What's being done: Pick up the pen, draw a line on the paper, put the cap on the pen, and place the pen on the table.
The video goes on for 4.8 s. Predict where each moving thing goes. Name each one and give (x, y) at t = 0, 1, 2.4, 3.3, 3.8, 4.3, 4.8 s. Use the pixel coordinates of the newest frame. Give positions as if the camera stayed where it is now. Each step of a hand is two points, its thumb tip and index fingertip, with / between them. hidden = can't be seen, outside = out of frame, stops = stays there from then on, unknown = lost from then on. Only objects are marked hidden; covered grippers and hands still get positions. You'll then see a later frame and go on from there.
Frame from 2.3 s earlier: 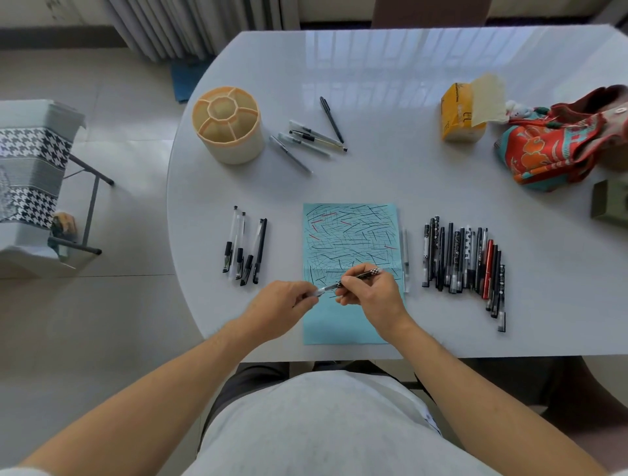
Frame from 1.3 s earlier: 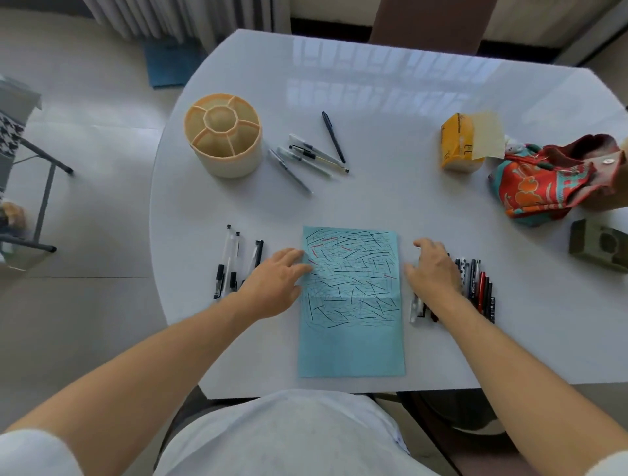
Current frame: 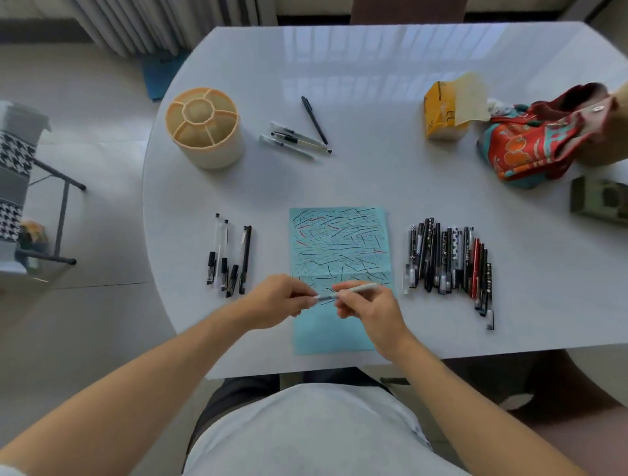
grey gel pen: (347, 292) (326, 304) (336, 287) hidden hidden (410, 257) (410, 257)
pale green gel pen: (287, 148) (287, 148) (287, 148) (287, 148) (285, 150) (333, 273) (361, 288)
left hand: (314, 301)/(316, 305) (294, 331)/(295, 329) (304, 298)/(307, 296) (290, 268)/(299, 245) (291, 268)/(299, 244) (311, 286)/(317, 279) (304, 301)/(299, 314)
right hand: (340, 293)/(335, 292) (315, 307)/(312, 306) (326, 286)/(326, 289) (373, 220)/(376, 210) (313, 161)/(315, 162) (356, 272)/(359, 267) (349, 284)/(341, 292)

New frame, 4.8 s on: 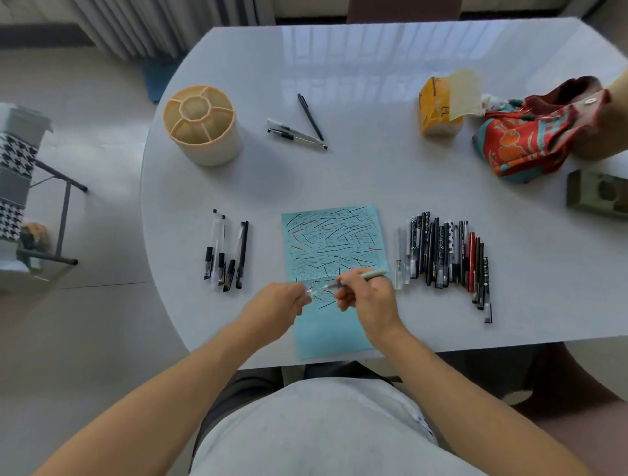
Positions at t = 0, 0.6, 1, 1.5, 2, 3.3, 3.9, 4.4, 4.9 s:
pale green gel pen: (355, 280) (337, 290) (332, 298) (340, 286) (338, 276) (351, 265) (343, 262) (388, 250) hidden
left hand: (300, 294)/(296, 307) (291, 305)/(294, 300) (291, 306)/(295, 300) (301, 301)/(303, 294) (309, 290)/(307, 302) (318, 280)/(314, 292) (315, 278)/(309, 293) (303, 280)/(306, 254) (287, 267)/(295, 246)
right hand: (344, 277)/(336, 284) (326, 293)/(322, 292) (324, 302)/(319, 304) (327, 289)/(328, 289) (333, 275)/(331, 278) (343, 262)/(338, 266) (334, 262)/(331, 264) (385, 246)/(385, 247) (396, 218)/(394, 203)

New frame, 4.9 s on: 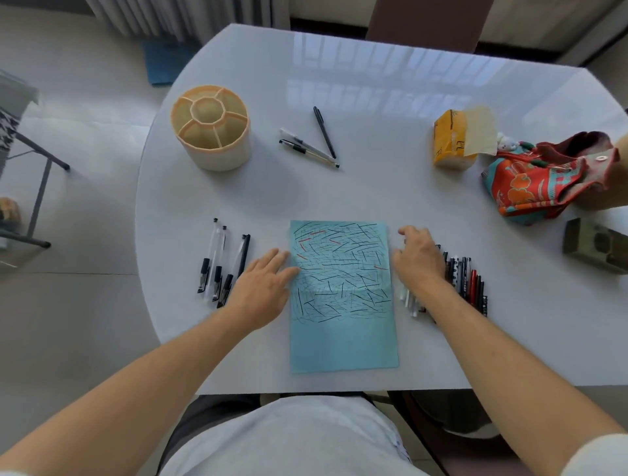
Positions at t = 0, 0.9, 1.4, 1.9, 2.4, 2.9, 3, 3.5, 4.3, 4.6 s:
white gel pen with clear cap: (305, 145) (321, 165) (357, 310) (374, 328) (401, 313) (417, 312) (406, 314) (371, 318) (372, 289) (399, 276)
left hand: (287, 287)/(297, 266) (280, 281)/(291, 258) (321, 317)/(324, 314) (322, 333)/(318, 335) (309, 336)/(308, 332) (314, 330)/(313, 325) (320, 328)/(318, 323) (337, 329)/(333, 332) (340, 307)/(337, 298) (300, 286)/(304, 264)
right hand: (402, 248)/(401, 232) (337, 180)/(343, 182) (362, 307)/(365, 306) (355, 322)/(349, 330) (384, 306)/(380, 307) (398, 308)/(398, 309) (388, 310)/(388, 311) (355, 319)/(356, 320) (365, 285)/(363, 290) (395, 271)/(400, 264)

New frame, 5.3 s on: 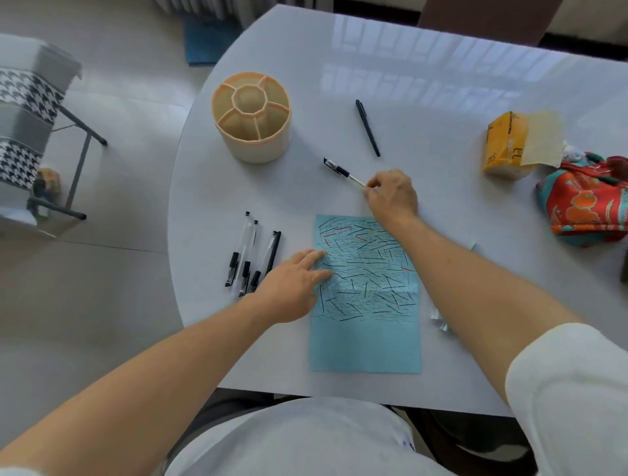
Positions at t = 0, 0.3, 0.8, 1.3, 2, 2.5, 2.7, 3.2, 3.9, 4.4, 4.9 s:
yellowish pen with black grip: (351, 177) (368, 234) (412, 336) (430, 330) (423, 328) (396, 328) (377, 315) (252, 254) (261, 261) stops
slim solid black pen: (367, 128) (367, 128) (367, 128) (367, 128) (367, 128) (367, 128) (367, 128) (367, 128) (366, 129) (362, 257) (399, 344)
left hand: (314, 290)/(331, 266) (332, 267)/(328, 235) (369, 348)/(365, 351) (346, 347)/(342, 342) (351, 342)/(347, 339) (358, 336)/(354, 335) (340, 335)/(337, 336) (241, 284)/(236, 299) (236, 287)/(230, 296) (295, 296)/(295, 279) (363, 347)/(365, 355)
right hand: (368, 188)/(370, 188) (386, 253)/(390, 251) (398, 337)/(391, 338) (413, 329)/(411, 329) (406, 330)/(403, 330) (383, 329)/(377, 333) (363, 321)/(359, 327) (369, 247)/(366, 248) (384, 156)/(383, 159) (390, 279)/(397, 277) (392, 348)/(385, 342)

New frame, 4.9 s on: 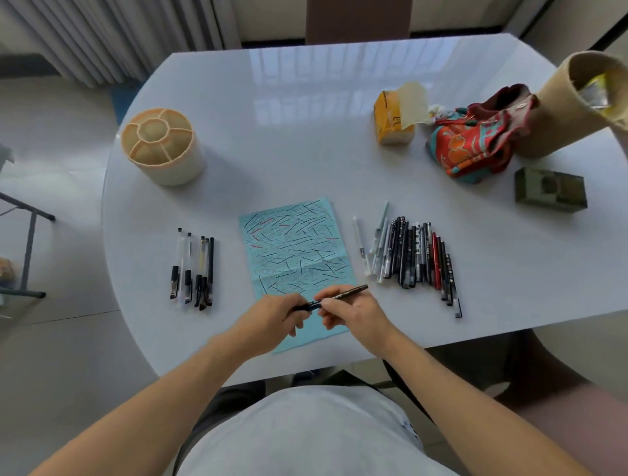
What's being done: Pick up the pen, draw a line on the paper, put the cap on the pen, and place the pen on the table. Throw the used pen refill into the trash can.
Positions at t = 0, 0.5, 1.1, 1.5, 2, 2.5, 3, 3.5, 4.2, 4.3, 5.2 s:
slim solid black pen: (331, 298) (386, 279) (347, 281) (367, 280) (359, 287) (348, 287) (341, 286) (382, 248) (378, 251) stops
bunch of clear and black pens: (192, 270) (192, 270) (192, 270) (192, 270) (192, 270) (192, 270) (192, 270) (192, 270) (196, 262) (199, 262) (127, 380)
left hand: (303, 312)/(305, 318) (277, 305)/(271, 309) (295, 313)/(293, 308) (293, 311)/(292, 306) (303, 302)/(301, 296) (305, 301)/(303, 299) (320, 307)/(311, 311) (238, 311)/(242, 302) (212, 282)/(178, 267) (211, 283)/(183, 269) (132, 395)/(124, 403)
right hand: (324, 302)/(318, 301) (375, 275)/(371, 282) (339, 280)/(332, 276) (358, 282)/(352, 283) (353, 285)/(349, 285) (350, 281)/(345, 285) (336, 281)/(332, 292) (376, 243)/(383, 235) (317, 298)/(313, 278) (314, 305)/(309, 285) (263, 326)/(256, 326)

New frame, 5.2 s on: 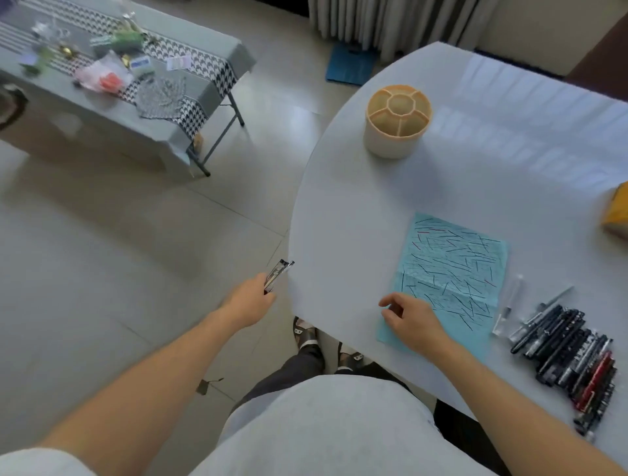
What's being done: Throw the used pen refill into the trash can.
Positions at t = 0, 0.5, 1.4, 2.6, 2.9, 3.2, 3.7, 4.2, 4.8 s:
bunch of clear and black pens: (272, 280) (160, 384) outside outside outside outside outside outside outside
left hand: (268, 292)/(263, 294) (172, 396)/(172, 397) (15, 337)/(13, 336) outside outside outside outside outside outside
right hand: (385, 313)/(381, 310) (294, 298)/(289, 301) (195, 211)/(195, 217) (6, 107)/(11, 109) outside outside outside outside outside

